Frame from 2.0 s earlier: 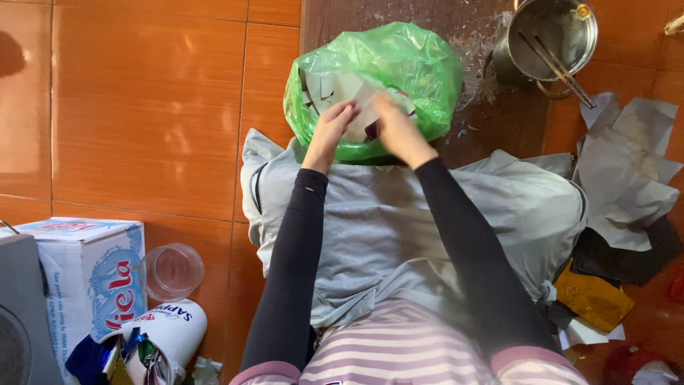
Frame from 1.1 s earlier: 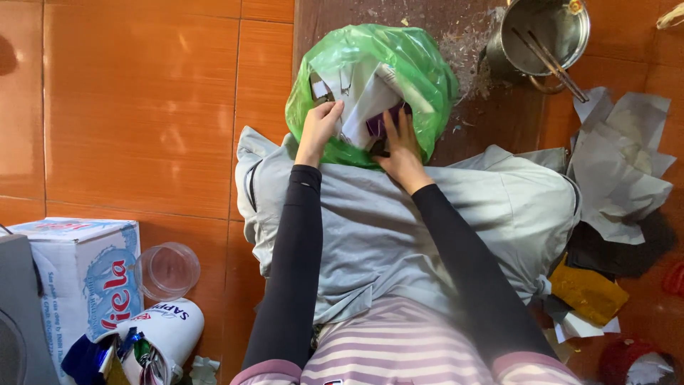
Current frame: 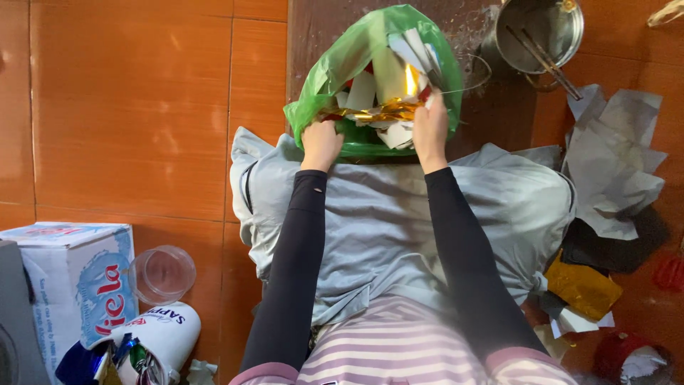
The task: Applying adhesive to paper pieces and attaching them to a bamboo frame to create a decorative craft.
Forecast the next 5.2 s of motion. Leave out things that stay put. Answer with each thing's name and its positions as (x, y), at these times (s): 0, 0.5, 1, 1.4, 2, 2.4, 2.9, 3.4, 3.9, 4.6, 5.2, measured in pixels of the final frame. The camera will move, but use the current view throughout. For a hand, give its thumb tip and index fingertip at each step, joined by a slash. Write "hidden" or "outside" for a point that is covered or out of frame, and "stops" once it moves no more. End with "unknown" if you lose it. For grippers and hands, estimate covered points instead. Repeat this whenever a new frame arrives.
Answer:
green plastic bag: (376, 83) (372, 83) (373, 87) (385, 94) (396, 106) (407, 108) (400, 102) (402, 107) (397, 110) (381, 104) (379, 102)
bunch of printed paper scraps: (411, 66) (413, 65) (368, 87) (400, 119) (400, 119) (400, 119) (400, 119) (389, 116) (377, 139) (386, 212) (311, 199)
gold foil scrap: (383, 110) (387, 105) (343, 118) hidden hidden hidden hidden hidden hidden hidden hidden
left hand: (339, 132)/(334, 131) (332, 117)/(326, 102) (316, 108)/(311, 98) (285, 103)/(316, 77) (319, 122)/(342, 97) (333, 147)/(352, 100) (338, 162)/(365, 107) (337, 163)/(367, 107) (349, 158)/(365, 107) (357, 132)/(357, 112) (336, 124)/(335, 125)
right hand: (423, 106)/(425, 84) (419, 106)/(435, 79) (369, 126)/(371, 90) (458, 97)/(480, 66) (469, 99)/(489, 73) (510, 76)/(511, 67) (444, 87)/(452, 76) (449, 97)/(454, 90) (413, 113)/(420, 107) (408, 159)/(390, 134) (401, 154)/(394, 151)

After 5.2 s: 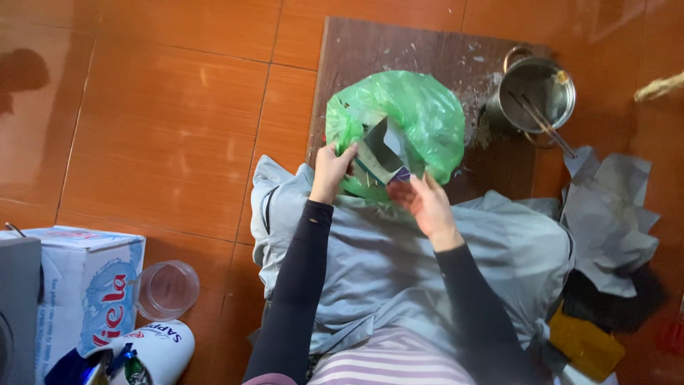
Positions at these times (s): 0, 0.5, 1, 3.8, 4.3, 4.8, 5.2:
green plastic bag: (395, 130) (385, 144) (376, 137) (140, 188) stops
grey notched paper piece: hidden hidden hidden hidden (588, 147) (588, 147) (603, 152)
left hand: (355, 147)/(353, 149) (378, 157)/(385, 164) (345, 116)/(351, 115) outside (468, 169)/(474, 154) (399, 211)/(383, 213) (426, 207)/(422, 197)
right hand: (413, 177)/(407, 174) (402, 206)/(397, 199) (393, 209)/(388, 205) unknown

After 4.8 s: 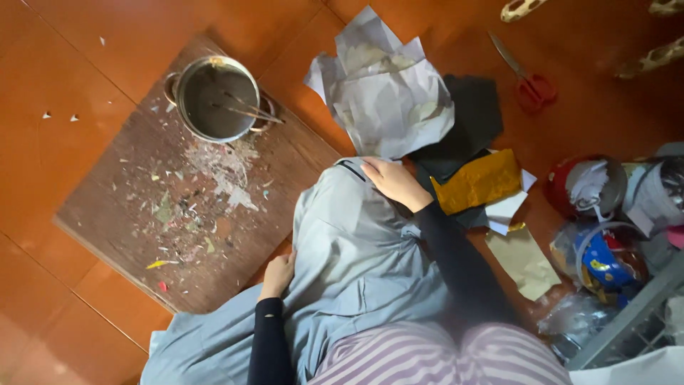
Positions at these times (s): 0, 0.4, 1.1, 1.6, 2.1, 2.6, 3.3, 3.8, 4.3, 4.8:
grey notched paper piece: (327, 80) (335, 70) (262, 188) (223, 213) (216, 220) (212, 212) (209, 211) (214, 207) stops
pair of glue applicator sticks: (249, 109) (249, 109) (249, 109) (249, 109) (261, 97) (240, 177) (259, 222) (238, 219) (219, 186) (198, 195)
left hand: (295, 251)/(292, 260) (286, 251)/(280, 244) (260, 232)/(243, 221) (228, 242)/(221, 234) (216, 248)/(206, 237) (204, 241)/(197, 239) (211, 242)/(203, 242) stops
right hand: (363, 163)/(363, 158) (332, 95)/(335, 74) (246, 241)/(241, 236) (255, 127)/(248, 112) (280, 111)/(286, 101) (288, 196)/(279, 191) (306, 235)/(285, 221) (286, 227)/(268, 218) (267, 202)/(245, 183) (249, 214)/(230, 200)

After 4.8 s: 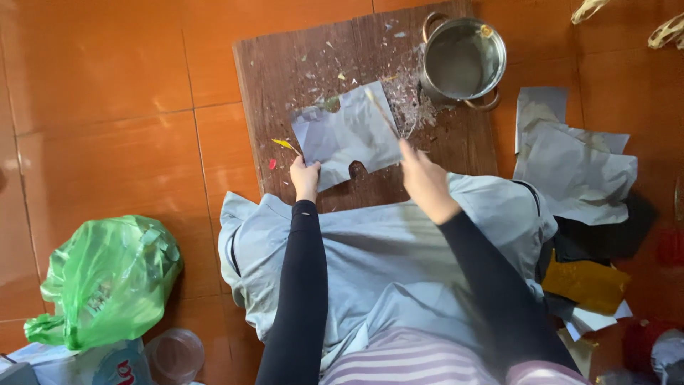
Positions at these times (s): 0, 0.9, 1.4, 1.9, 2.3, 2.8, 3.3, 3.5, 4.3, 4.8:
pair of glue applicator sticks: (386, 118) (464, 92) (437, 117) (332, 158) (321, 160) (356, 187) (381, 166) (371, 155) (346, 167) (334, 137)
right hand: (404, 164)/(401, 141) (471, 104)/(474, 102) (447, 154)/(435, 146) (355, 186)/(344, 169) (347, 201)/(332, 180) (379, 215)/(372, 201) (402, 192)/(397, 185) (389, 182)/(383, 172) (360, 196)/(350, 180) (352, 172)/(346, 153)

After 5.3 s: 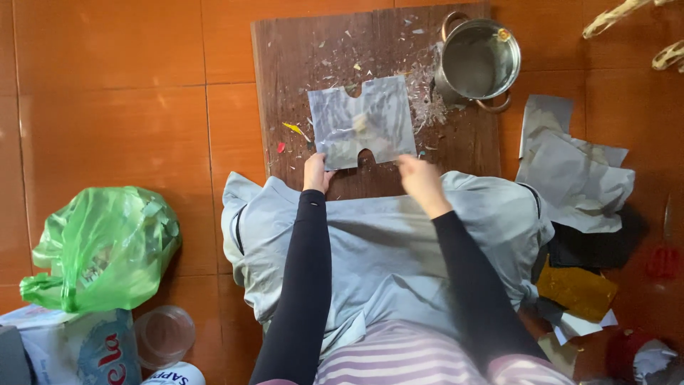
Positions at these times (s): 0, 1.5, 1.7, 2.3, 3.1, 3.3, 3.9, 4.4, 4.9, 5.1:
pair of glue applicator sticks: (381, 142) hidden hidden (477, 102) stops
thin bamboo sliver: hidden outside outside outside outside outside outside (393, 38) (475, 138) (488, 141)
left hand: (324, 153)/(329, 148) (300, 161)/(295, 155) (300, 160)/(294, 155) (299, 160)/(295, 155) (300, 159)/(294, 154) (299, 160)/(294, 154) (302, 158)/(297, 153) (302, 152)/(295, 148) (411, 256)/(413, 254) (428, 332)/(423, 328)
right hand: (404, 166)/(399, 156) outside outside outside outside outside outside (442, 167)/(444, 165) (471, 143)/(468, 142) (462, 141)/(458, 139)

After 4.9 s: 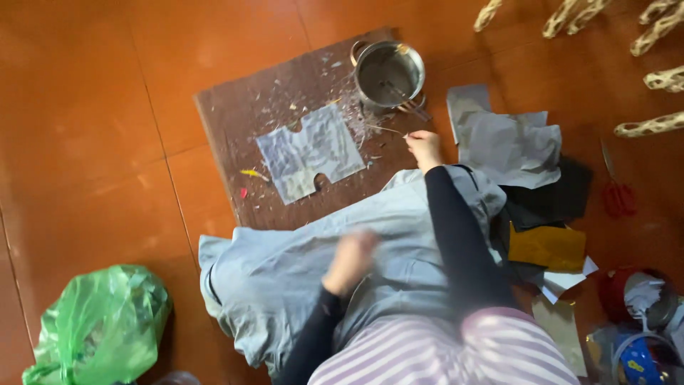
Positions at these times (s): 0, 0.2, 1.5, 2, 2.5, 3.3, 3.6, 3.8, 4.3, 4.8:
woven bamboo animal frame: (488, 14) (488, 14) hidden hidden (440, 40) (265, 97) (253, 93) (247, 93) (241, 97) (238, 101)
left hand: (370, 246)/(372, 244) (395, 309)/(394, 307) (371, 224)/(368, 227) (376, 218)/(373, 221) (375, 223)/(373, 224) (358, 224)/(359, 222) (298, 184)/(293, 175) (301, 136)/(289, 120) (297, 105)/(280, 92) (336, 66)/(321, 64)
right hand: (407, 136)/(406, 136) (394, 136)/(391, 135) unknown

